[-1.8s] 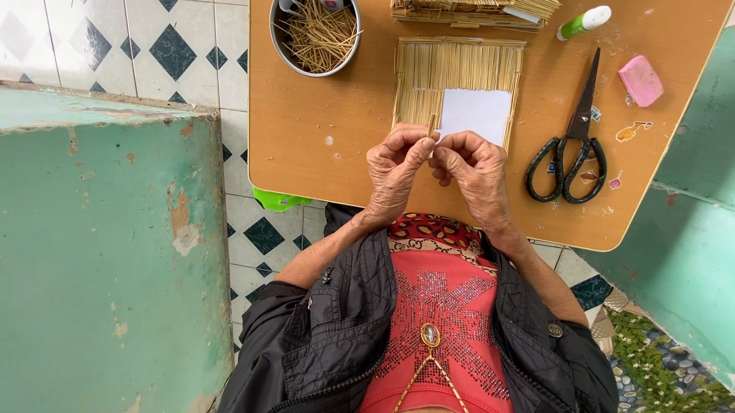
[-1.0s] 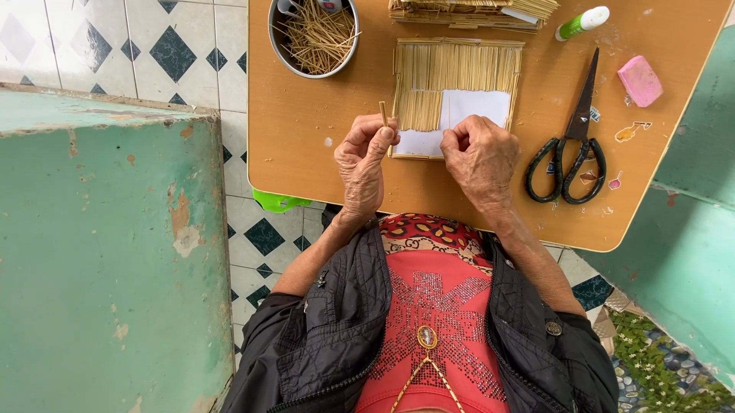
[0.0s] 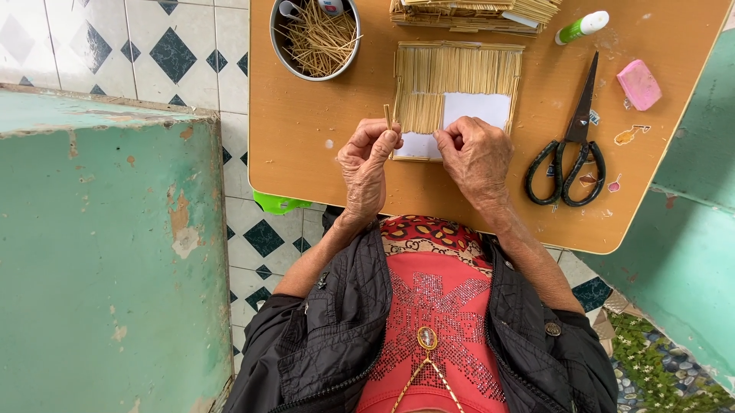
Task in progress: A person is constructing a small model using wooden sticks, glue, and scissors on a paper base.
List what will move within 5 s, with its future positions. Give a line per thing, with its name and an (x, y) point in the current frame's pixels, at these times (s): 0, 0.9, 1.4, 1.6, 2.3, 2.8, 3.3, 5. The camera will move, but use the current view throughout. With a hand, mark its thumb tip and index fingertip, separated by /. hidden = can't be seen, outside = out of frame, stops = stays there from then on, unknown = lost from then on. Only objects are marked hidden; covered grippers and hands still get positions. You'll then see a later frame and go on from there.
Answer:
small bunch of thin wooden sticks: (388, 120) (390, 119) (391, 119) (391, 120) (423, 130) (433, 129) (416, 121) (395, 117)
thin wooden stick: hidden hidden hidden hidden hidden (438, 129) (469, 112) (445, 114)
left hand: (393, 130)/(397, 126) (395, 129)/(398, 125) (395, 128)/(399, 125) (396, 129)/(399, 127) (425, 141)/(427, 136) (433, 141)/(435, 138) (417, 130)/(421, 128) (399, 128)/(403, 124)
right hand: (438, 129)/(451, 145) (442, 132)/(446, 115) (439, 127)/(444, 113) (436, 125)/(444, 113) (441, 124)/(440, 121) (442, 125)/(445, 134) (464, 116)/(464, 121) (449, 127)/(453, 105)

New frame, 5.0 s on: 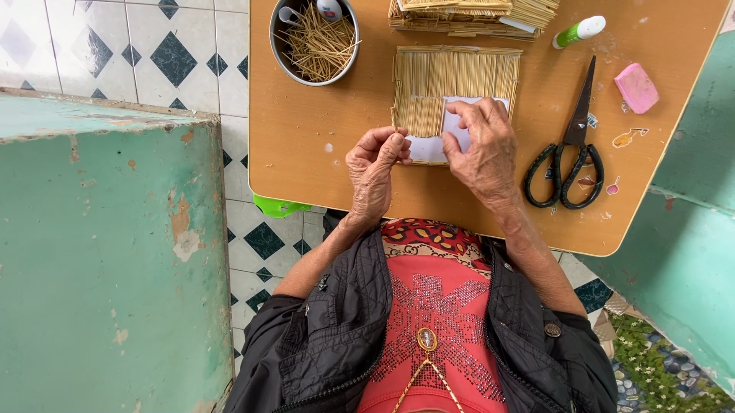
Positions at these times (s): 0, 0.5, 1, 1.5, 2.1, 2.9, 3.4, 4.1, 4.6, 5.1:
right hand: (447, 131)/(451, 110) (441, 141)/(446, 102) (436, 138)/(444, 101) (446, 123)/(446, 106) (450, 119)/(449, 102) (446, 131)/(438, 129) (450, 120)/(442, 115) (451, 116)/(444, 115) (447, 135)/(439, 130) (454, 110)/(443, 108)

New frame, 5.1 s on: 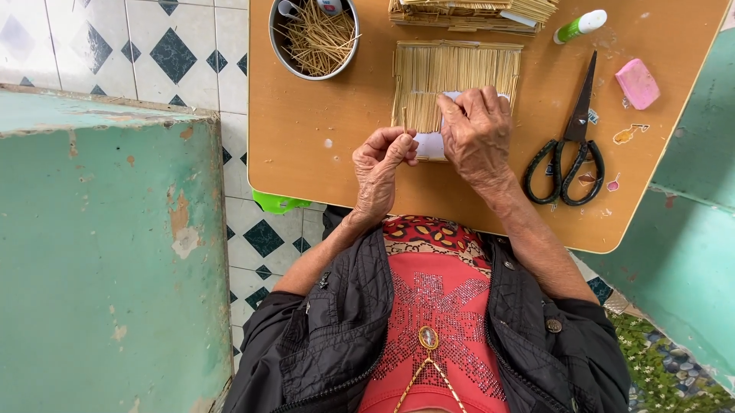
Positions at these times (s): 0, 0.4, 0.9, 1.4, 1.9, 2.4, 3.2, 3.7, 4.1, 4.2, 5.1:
small bunch of thin wooden sticks: (405, 122) (404, 123) (417, 129) (431, 135) (430, 135) hidden hidden (411, 106) (412, 107) stops
thin wooden stick: hidden hidden hidden (437, 126) (437, 126) (440, 129) (445, 134) (447, 115) stops
left hand: (406, 135)/(411, 131) (406, 133)/(411, 131) (429, 143)/(432, 140) (426, 139)/(430, 138) (427, 139)/(431, 139) (432, 124)/(433, 121) (429, 118)/(432, 115) (410, 116)/(415, 117) (410, 118)/(415, 120) stops
right hand: (453, 105)/(443, 104) (445, 126)/(436, 121) (426, 126)/(431, 134) (438, 119)/(439, 128) (434, 127)/(439, 134) (430, 138)/(436, 143) (447, 145)/(448, 157) (451, 129)/(454, 142) (449, 128)/(450, 143) (447, 128)/(449, 143) (457, 120)/(459, 129)

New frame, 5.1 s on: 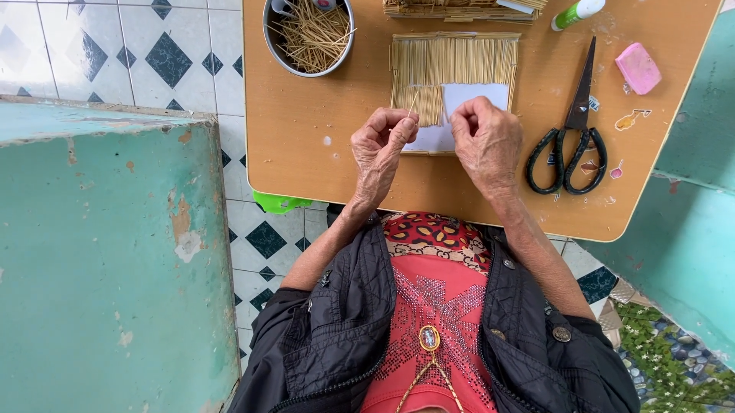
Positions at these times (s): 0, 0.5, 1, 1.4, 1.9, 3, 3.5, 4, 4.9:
right hand: (457, 112)/(459, 120) (446, 94)/(452, 106) (447, 101)/(455, 111) (457, 102)/(458, 107) (457, 103)/(445, 92) (453, 113)/(444, 102) (439, 120)/(444, 104) (435, 118)/(442, 108) (439, 108)/(443, 99)

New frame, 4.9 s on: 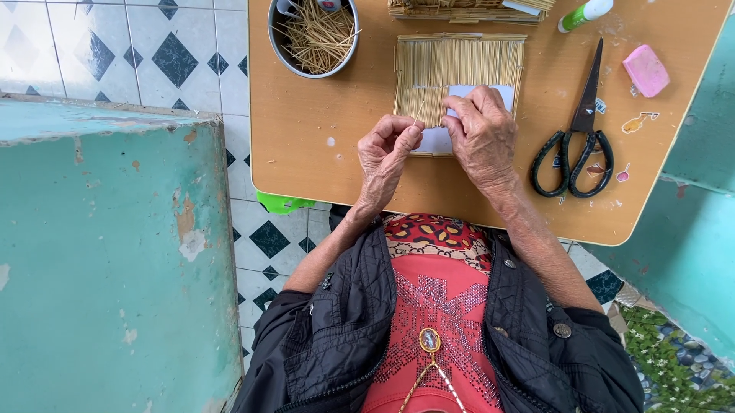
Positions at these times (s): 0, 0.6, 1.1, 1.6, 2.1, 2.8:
small bunch of thin wooden sticks: (419, 112) (420, 112) (419, 110) (419, 111) (421, 111) (434, 115)
left hand: (416, 125)/(420, 127) (418, 124)/(422, 125) (416, 123)/(420, 124) (416, 124)/(421, 125) (418, 124)/(424, 125) (431, 124)/(432, 124)
right hand: (443, 111)/(447, 101) (441, 110)/(447, 104) (445, 109)/(452, 103) (452, 104)/(446, 104) (455, 117)/(446, 114) (467, 100)/(465, 94)

